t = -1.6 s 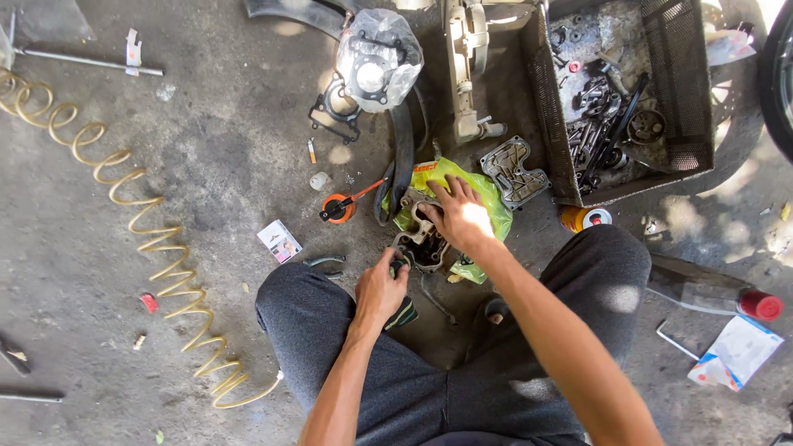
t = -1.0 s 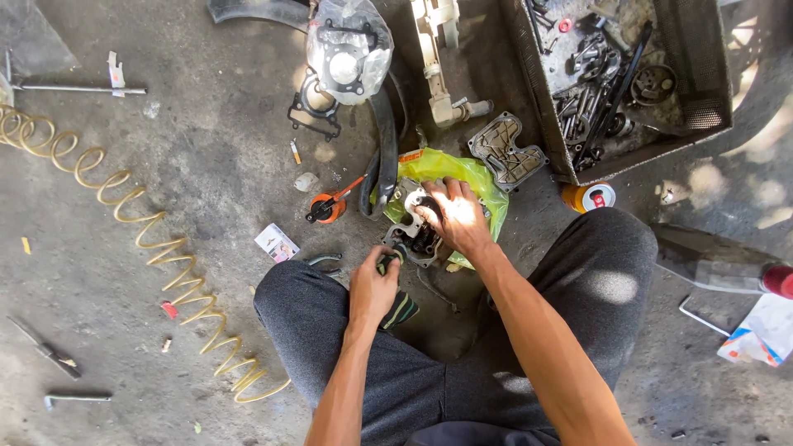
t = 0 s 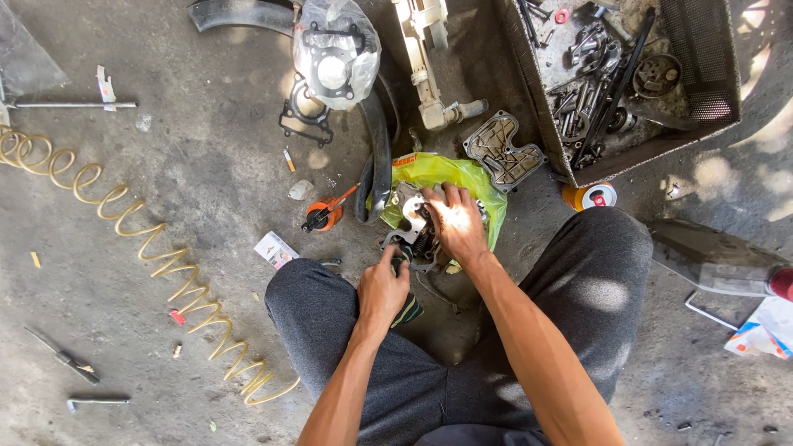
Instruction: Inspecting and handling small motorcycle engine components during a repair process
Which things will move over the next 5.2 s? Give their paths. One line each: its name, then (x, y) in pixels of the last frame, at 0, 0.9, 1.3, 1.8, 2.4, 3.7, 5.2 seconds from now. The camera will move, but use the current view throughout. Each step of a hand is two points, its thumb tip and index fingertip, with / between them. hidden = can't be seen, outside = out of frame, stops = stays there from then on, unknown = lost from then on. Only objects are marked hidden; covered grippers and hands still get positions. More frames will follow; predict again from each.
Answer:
metal engine cylinder head: (418, 230) (417, 214) (416, 218) (417, 218) (419, 220) (419, 226) (419, 210)
dark green striped cloth: (406, 300) (414, 286) (424, 291) (424, 272) (428, 284) (390, 305) (415, 251)
left hand: (406, 266)/(405, 257) (407, 252)/(403, 245) (416, 264)/(413, 257) (423, 267)/(418, 259) (415, 257)/(412, 255) (377, 264)/(375, 256) (414, 253)/(409, 242)

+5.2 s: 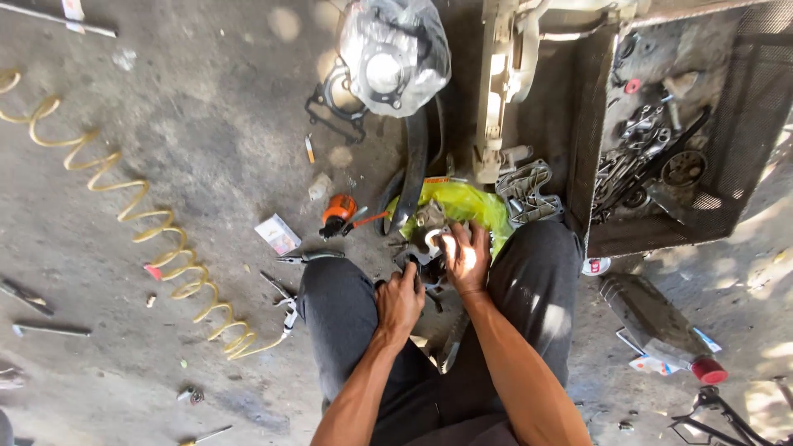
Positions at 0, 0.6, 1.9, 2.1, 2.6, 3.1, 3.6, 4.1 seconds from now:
metal engine cylinder head: (432, 247) (430, 244) (426, 262) (429, 263) (427, 257) (425, 282) (440, 285) (428, 263)
dark green striped cloth: (418, 279) (415, 269) (388, 322) (395, 322) (399, 322) (417, 337) (432, 347) (421, 317)
left hand: (416, 280)/(413, 268) (419, 279)/(416, 268) (395, 298)/(391, 288) (404, 296)/(401, 287) (407, 299)/(404, 288) (417, 322)/(401, 293) (428, 333)/(426, 311) (420, 300)/(413, 276)
right hand: (442, 234)/(449, 221) (442, 233)/(448, 220) (441, 240)/(449, 229) (442, 240)/(450, 230) (441, 239)/(448, 227) (447, 258)/(450, 248) (470, 275)/(480, 262) (451, 244)/(453, 237)

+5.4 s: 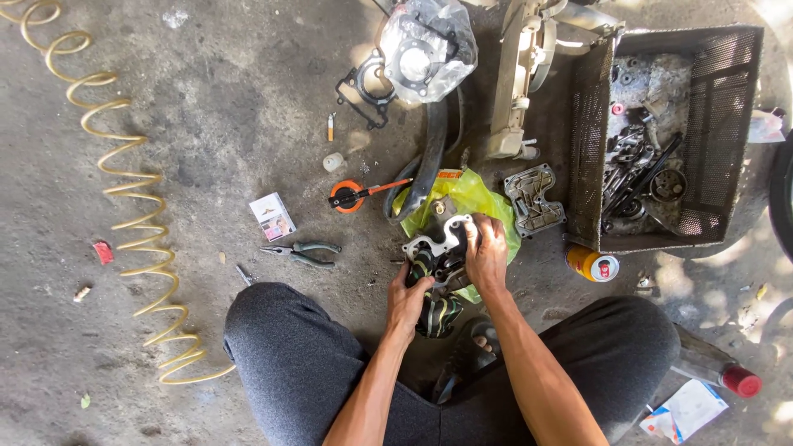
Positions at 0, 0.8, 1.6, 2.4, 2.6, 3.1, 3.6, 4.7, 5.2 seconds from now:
metal engine cylinder head: (446, 245) (441, 244) (455, 229) (447, 217) (445, 211) (444, 219) (439, 235) (445, 221) (443, 220)
dark green striped cloth: (435, 305) (414, 302) (426, 287) (422, 263) (422, 252) (430, 276) (412, 296) (412, 280) (412, 256)
left hand: (435, 280)/(415, 259) (422, 272)/(422, 260) (427, 268)/(422, 251) (427, 278)/(422, 262) (428, 271)/(424, 254) (425, 254)/(419, 244) (415, 259)/(407, 252) (416, 254)/(411, 239) (415, 273)/(414, 253)
right hand: (467, 224)/(470, 217) (461, 221)/(466, 214) (466, 209)/(472, 207) (458, 209)/(462, 203) (459, 205)/(463, 201) (457, 203)/(463, 200) (458, 209)/(468, 208) (457, 200)/(465, 200) (456, 206)/(462, 204)

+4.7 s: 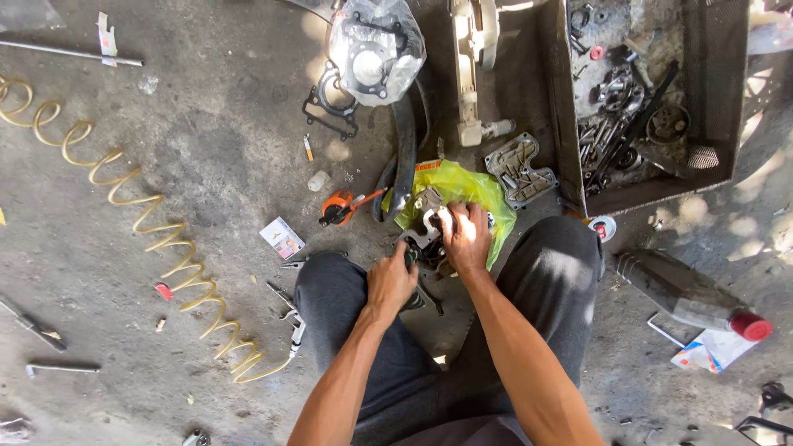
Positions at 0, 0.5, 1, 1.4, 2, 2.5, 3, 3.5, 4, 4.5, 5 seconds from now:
dark green striped cloth: (413, 291) (415, 262) (389, 259) (383, 302) (410, 289) (414, 287) (416, 288) (406, 285) (411, 287) (384, 267) (399, 304)
left hand: (413, 266)/(407, 251) (421, 278)/(416, 260) (415, 261)/(421, 250) (385, 274)/(378, 253) (412, 264)/(408, 251) (416, 263)/(410, 248) (402, 256)/(387, 255) (407, 268)/(403, 257) (414, 258)/(406, 244) (413, 263)/(415, 252) (396, 281)/(376, 261)

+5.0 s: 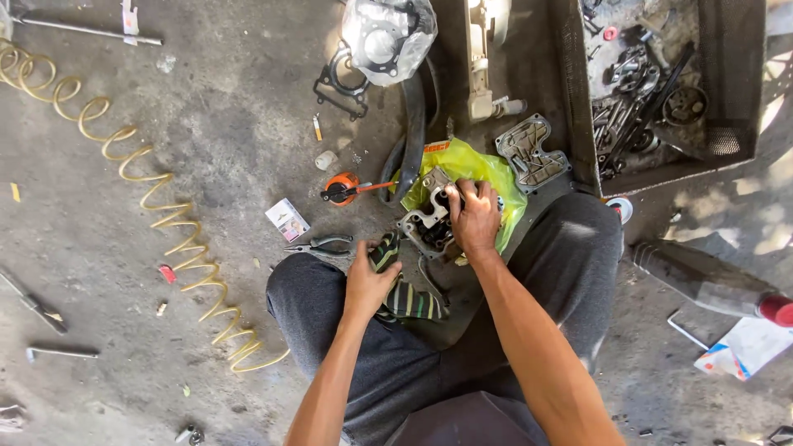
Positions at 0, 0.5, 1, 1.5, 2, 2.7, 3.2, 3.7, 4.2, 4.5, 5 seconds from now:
dark green striped cloth: (405, 291) (416, 285) (431, 283) (438, 276) (439, 270) (429, 250) (411, 282) (389, 284) (407, 328) (409, 333) (406, 319)
left hand: (402, 267)/(382, 246) (417, 265)/(413, 246) (428, 259)/(425, 245) (429, 250)/(423, 242) (428, 254)/(424, 249) (429, 259)/(432, 245) (417, 268)/(412, 246) (390, 284)/(383, 262) (406, 333)/(402, 289) (400, 305)/(400, 293) (404, 296)/(401, 283)
right hand: (447, 189)/(458, 185) (446, 191)/(458, 187) (448, 189)/(460, 187) (446, 186)/(459, 181) (446, 190)/(457, 185) (449, 191)/(460, 186) (444, 189)/(457, 185) (449, 201)/(467, 186) (442, 248)/(456, 225) (441, 245)/(461, 227) (445, 244)/(463, 226)

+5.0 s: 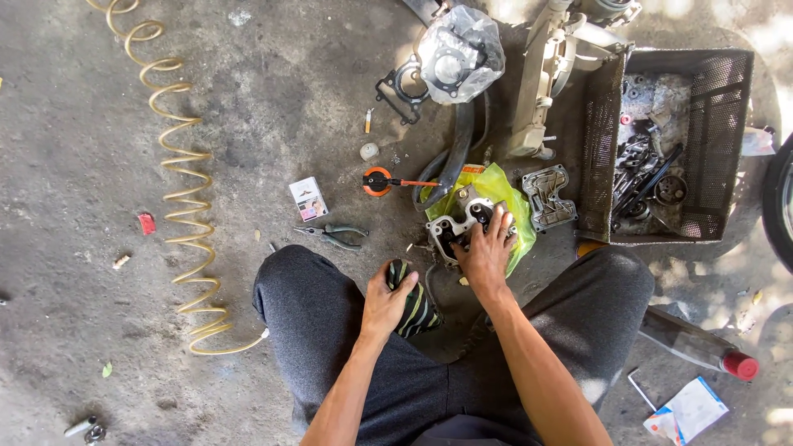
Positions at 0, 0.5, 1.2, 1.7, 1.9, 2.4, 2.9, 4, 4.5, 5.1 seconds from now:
dark green striped cloth: (413, 305) (410, 303) (409, 320) (433, 332) (431, 325) (421, 292) (397, 262) (399, 265) (402, 264) (399, 274)
left hand: (418, 279)/(413, 269) (427, 277)/(403, 258) (452, 365)/(464, 286) (458, 356)/(440, 327) (461, 343)/(439, 317) (441, 262)/(439, 258) (436, 239)/(434, 233) (437, 244)/(433, 240) stops
right hand: (453, 248)/(475, 235) (452, 250)/(472, 239) (450, 365)/(447, 341) (460, 319)/(483, 310) (457, 309)/(477, 308) (482, 229)/(494, 225) (474, 196)/(488, 187) (443, 245)/(461, 227) (447, 246)/(460, 228) (480, 211)/(489, 199)

